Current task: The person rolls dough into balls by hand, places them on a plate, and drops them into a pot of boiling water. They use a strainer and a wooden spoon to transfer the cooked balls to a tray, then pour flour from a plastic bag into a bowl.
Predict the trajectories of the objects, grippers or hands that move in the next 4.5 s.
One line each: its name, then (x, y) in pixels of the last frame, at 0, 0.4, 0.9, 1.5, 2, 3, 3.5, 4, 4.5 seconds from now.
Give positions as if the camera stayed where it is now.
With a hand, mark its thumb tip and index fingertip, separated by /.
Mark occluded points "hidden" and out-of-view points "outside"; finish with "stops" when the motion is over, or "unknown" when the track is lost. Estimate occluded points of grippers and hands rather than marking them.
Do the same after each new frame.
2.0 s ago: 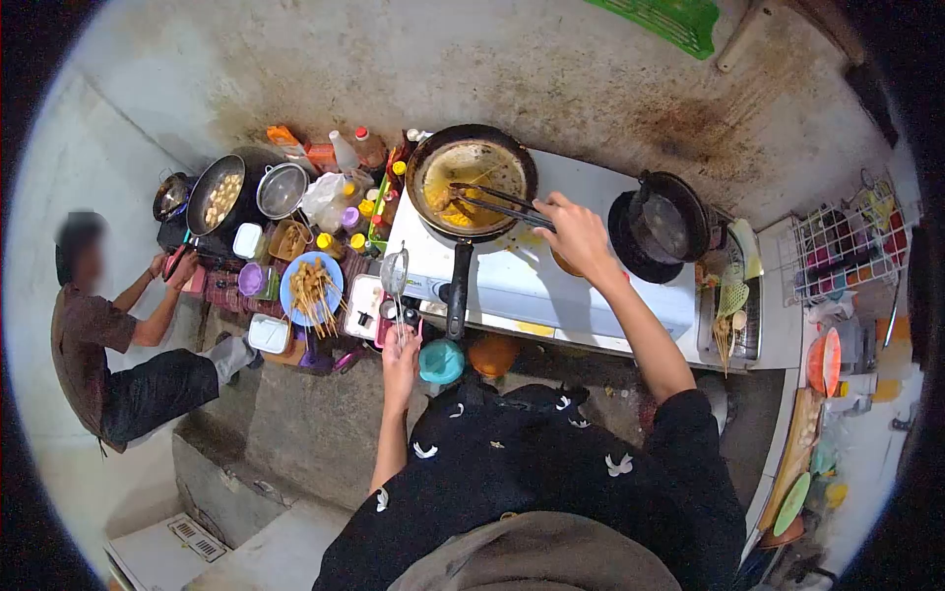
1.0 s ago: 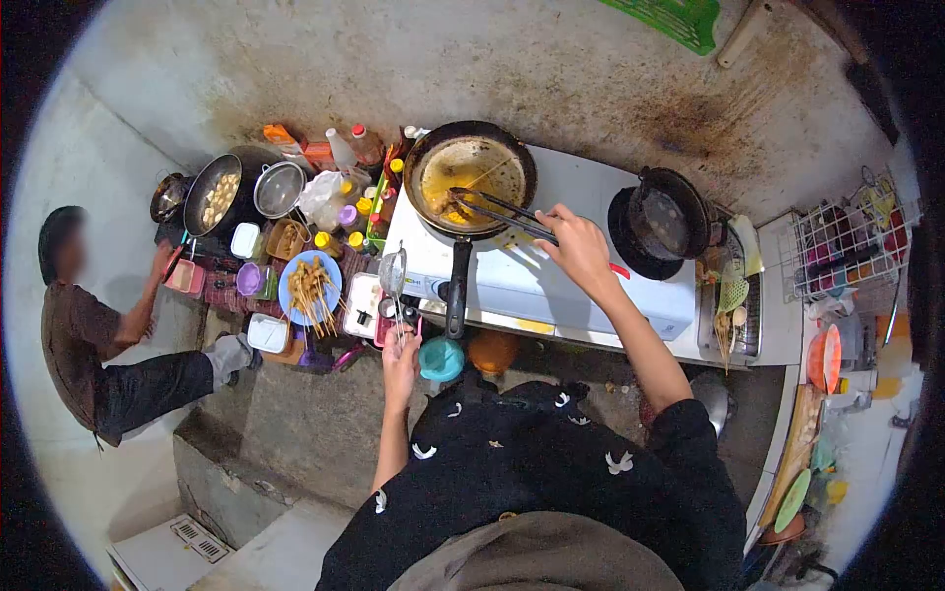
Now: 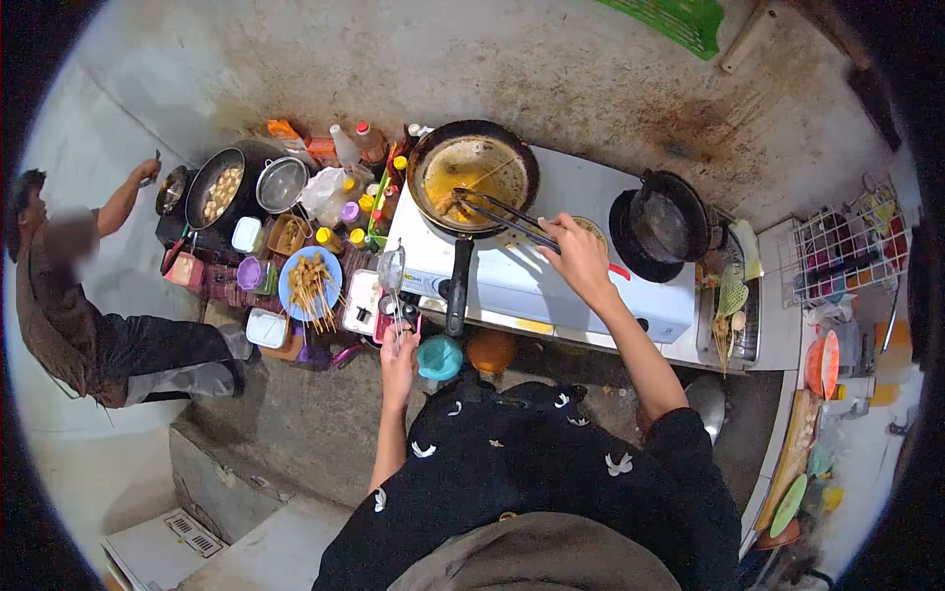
black metal tongs: (508, 216) (524, 221) (701, 248) (768, 337) (755, 322) (753, 312) stops
small wire mesh strainer: (391, 269) (415, 255) (562, 252) (712, 327) (736, 333) (714, 323) (664, 285) (644, 264) (640, 241)
cream-colored ladle spoon: hidden hidden (736, 329) (736, 329) (736, 329) (770, 326) (710, 209) (665, 202) (670, 228)
left hand: (416, 334)/(410, 326) (434, 328)/(429, 319) (551, 330)/(547, 319) (700, 372)/(696, 374) (731, 386)/(727, 380) (707, 370)/(701, 375) (661, 347)/(657, 352) (644, 333)/(638, 333) (634, 308)/(629, 308)
right hand: (546, 251)/(547, 224) (556, 261)/(563, 235) (701, 307)/(710, 288) (752, 368)/(768, 361) (746, 349)/(762, 341) (771, 364)/(762, 367) (747, 248)/(747, 244) (697, 219)/(695, 211) (703, 242)/(699, 238)

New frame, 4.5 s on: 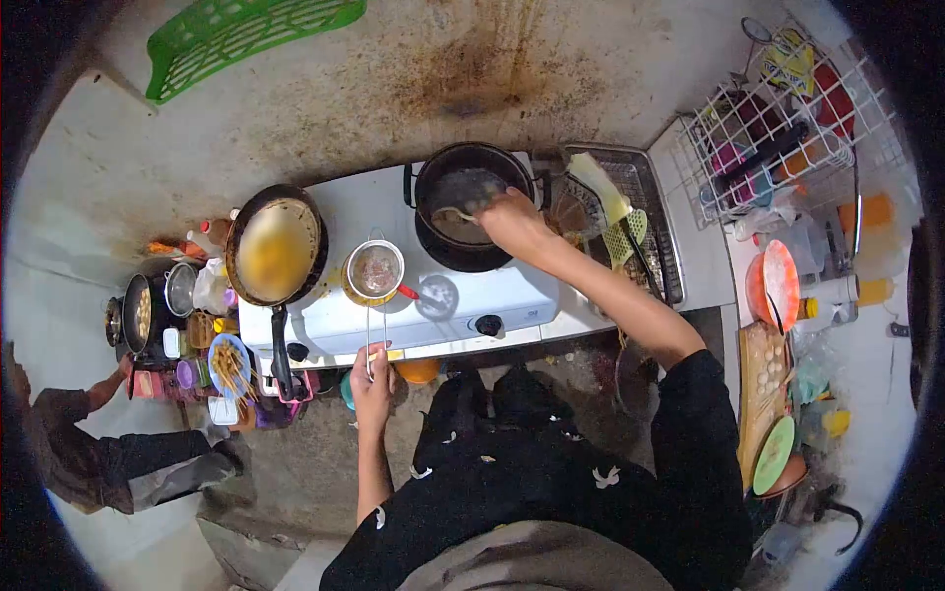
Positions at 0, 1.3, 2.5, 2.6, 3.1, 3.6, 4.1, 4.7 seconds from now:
small wire mesh strainer: (375, 270) (426, 225) (457, 182) (461, 184) (468, 166) (466, 164) (452, 168) (443, 180)
cream-colored ladle spoon: (453, 217) (487, 199) (462, 165) (466, 165) (488, 129) (486, 170) (502, 197) (483, 230)
batch of boiled dough balls: hidden (472, 204) (449, 180) (453, 181) (458, 164) (454, 163) (440, 167) (430, 181)
left hand: (382, 351)/(389, 346) (435, 298)/(436, 291) (461, 244)/(467, 242) (463, 245)/(469, 243) (461, 233)/(468, 231) (460, 232)/(466, 229) (448, 235)/(458, 233) (443, 246)/(452, 243)
right hand: (486, 222)/(483, 217) (541, 178)/(548, 184) (555, 203)/(541, 186) (557, 198)/(544, 182) (580, 172)/(574, 158) (530, 185)/(522, 176) (539, 201)/(540, 199) (530, 216)/(528, 216)

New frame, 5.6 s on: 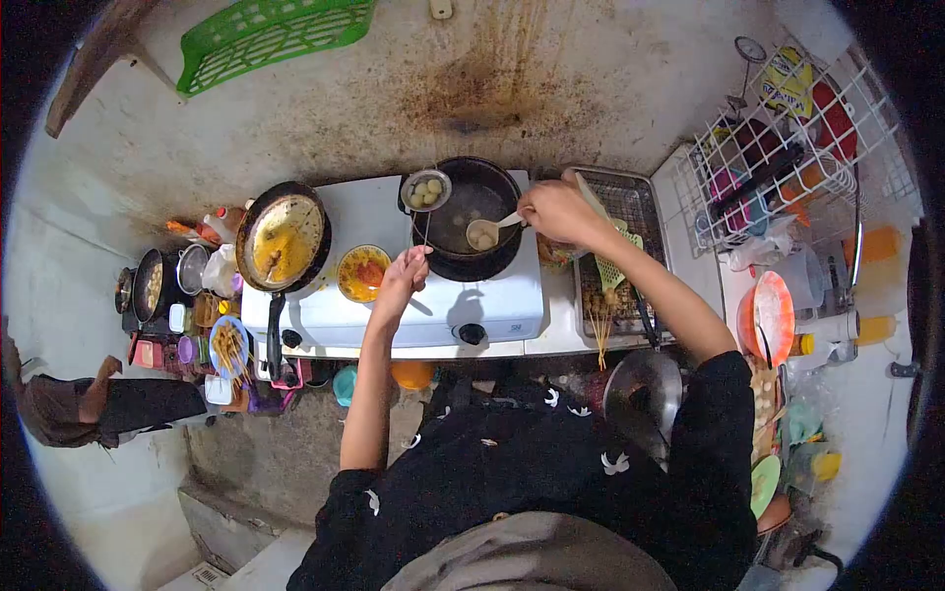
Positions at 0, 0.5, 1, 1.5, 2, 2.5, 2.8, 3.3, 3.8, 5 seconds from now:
small wire mesh strainer: (425, 191) (444, 203) (448, 197) (432, 181) (427, 181) (429, 179) (428, 181) (425, 185) (439, 205) (428, 199)
cream-colored ladle spoon: (490, 230) (490, 186) (467, 179) (490, 197) (460, 213) (461, 238) (468, 237) (475, 233) (484, 180) (472, 191)
batch of boiled dough balls: (425, 192) (442, 203) (447, 200) (432, 183) (427, 182) (429, 181) (428, 182) (425, 186) (439, 206) (426, 200)
left hand: (420, 252)/(430, 251) (437, 262)/(445, 262) (443, 257)/(451, 256) (429, 248)/(438, 245) (425, 247)/(434, 246) (425, 244)/(433, 241) (425, 245)/(435, 243) (422, 248)/(432, 247) (438, 265)/(445, 265) (427, 263)/(436, 262)
right hand: (532, 214)/(529, 214) (554, 166)/(551, 161) (537, 217)/(527, 204) (518, 211)/(514, 202) (484, 224)/(482, 220) (487, 241)/(491, 248) (506, 237)/(504, 239) (526, 221)/(521, 222) (553, 171)/(545, 168) (498, 203)/(496, 199)

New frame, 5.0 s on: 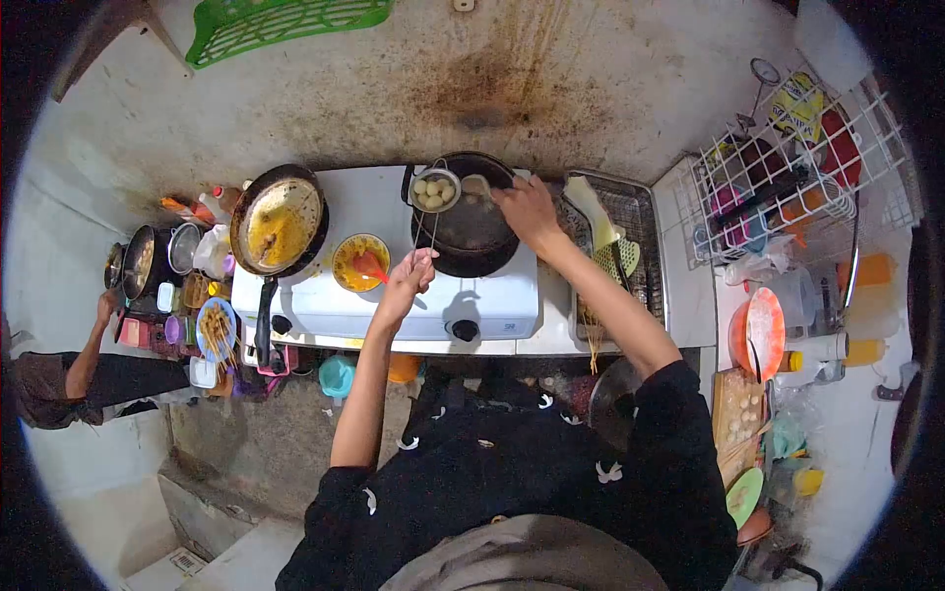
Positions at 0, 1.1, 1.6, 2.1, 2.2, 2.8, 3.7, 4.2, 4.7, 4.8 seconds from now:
cream-colored ladle spoon: (478, 186) (470, 228) (497, 181) (462, 166) (463, 156) (501, 204) (466, 226) (483, 206) (490, 159) (480, 162)
right hand: (504, 201)/(501, 196) (518, 216)/(513, 216) (559, 164)/(554, 169) (527, 174)/(522, 164) (527, 186)/(520, 173) (520, 213)/(515, 204) (509, 203)/(504, 206) (536, 175)/(530, 183) (552, 126)/(548, 136) (539, 131)/(535, 136)

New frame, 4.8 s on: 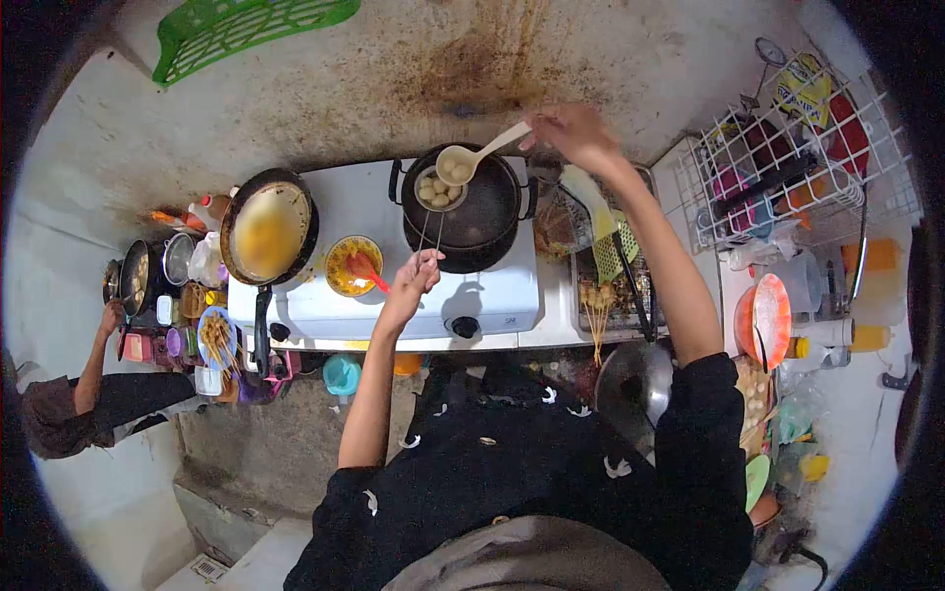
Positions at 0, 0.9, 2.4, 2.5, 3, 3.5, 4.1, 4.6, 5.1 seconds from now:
small wire mesh strainer: (440, 189) (443, 154) (422, 161) (423, 161) (425, 162) (421, 160) stops
cream-colored ladle spoon: (468, 160) (458, 124) (478, 191) (480, 198) (484, 188) (473, 210) (446, 219) (466, 201) (477, 193)
batch of boiled dough balls: (437, 192) (443, 154) (421, 161) (421, 161) (423, 162) (421, 160) stops
left hand: (434, 258)/(443, 257) (428, 233)/(439, 231) (414, 238)/(425, 236) (415, 237)/(426, 236) (417, 239)/(428, 236) (416, 237)/(426, 237) (409, 238)/(420, 235) stops
right hand: (530, 122)/(526, 127) (526, 184)/(515, 162) (500, 198)/(495, 192) (501, 199)/(499, 195) (513, 192)/(506, 188) (497, 209)/(494, 204) (480, 203)/(476, 201) (518, 168)/(512, 169) (495, 192)/(496, 189)

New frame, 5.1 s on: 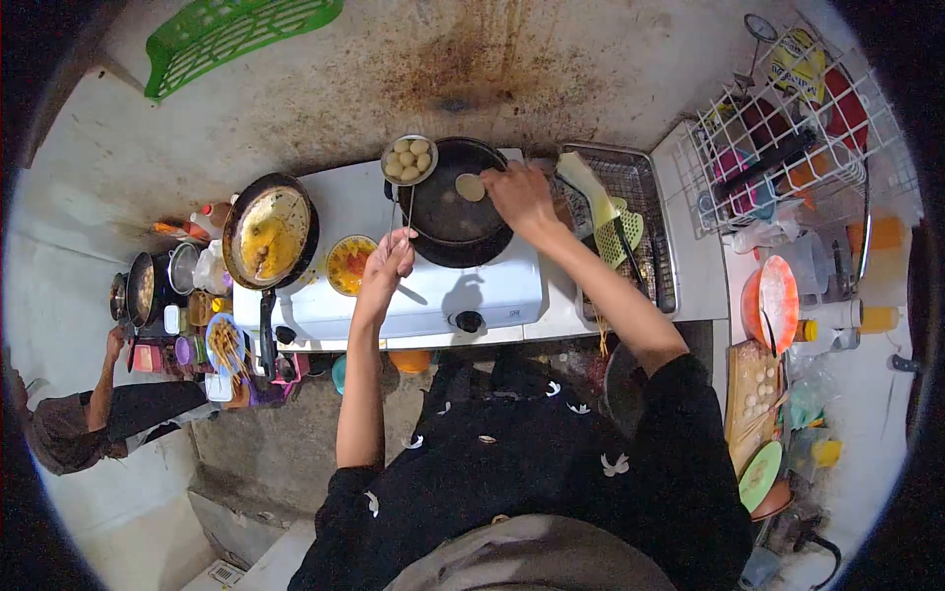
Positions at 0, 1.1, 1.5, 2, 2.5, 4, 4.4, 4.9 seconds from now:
small wire mesh strainer: (409, 160) (406, 163) (416, 176) (434, 175) (437, 175) (433, 166) (433, 168) (413, 170)
cream-colored ladle spoon: (472, 186) (447, 203) (487, 168) (465, 152) (454, 160) (449, 145) (449, 140) (479, 172)
batch of boiled dough balls: (408, 160) (404, 163) (415, 176) (430, 179) (433, 180) (432, 168) (431, 170) (412, 170)
left hand: (405, 239)/(416, 235) (403, 241)/(415, 238) (414, 247)/(424, 246) (428, 240)/(439, 239) (429, 234)/(440, 235) (429, 236)/(440, 233) (427, 235)/(438, 233) (411, 240)/(423, 238)
right hand: (490, 184)/(491, 181) (498, 176)/(491, 178) (551, 129)/(543, 135) (520, 115)/(514, 117) (501, 155)/(494, 147) (522, 168)/(519, 154) (524, 164)/(520, 149) (505, 177)/(501, 173)

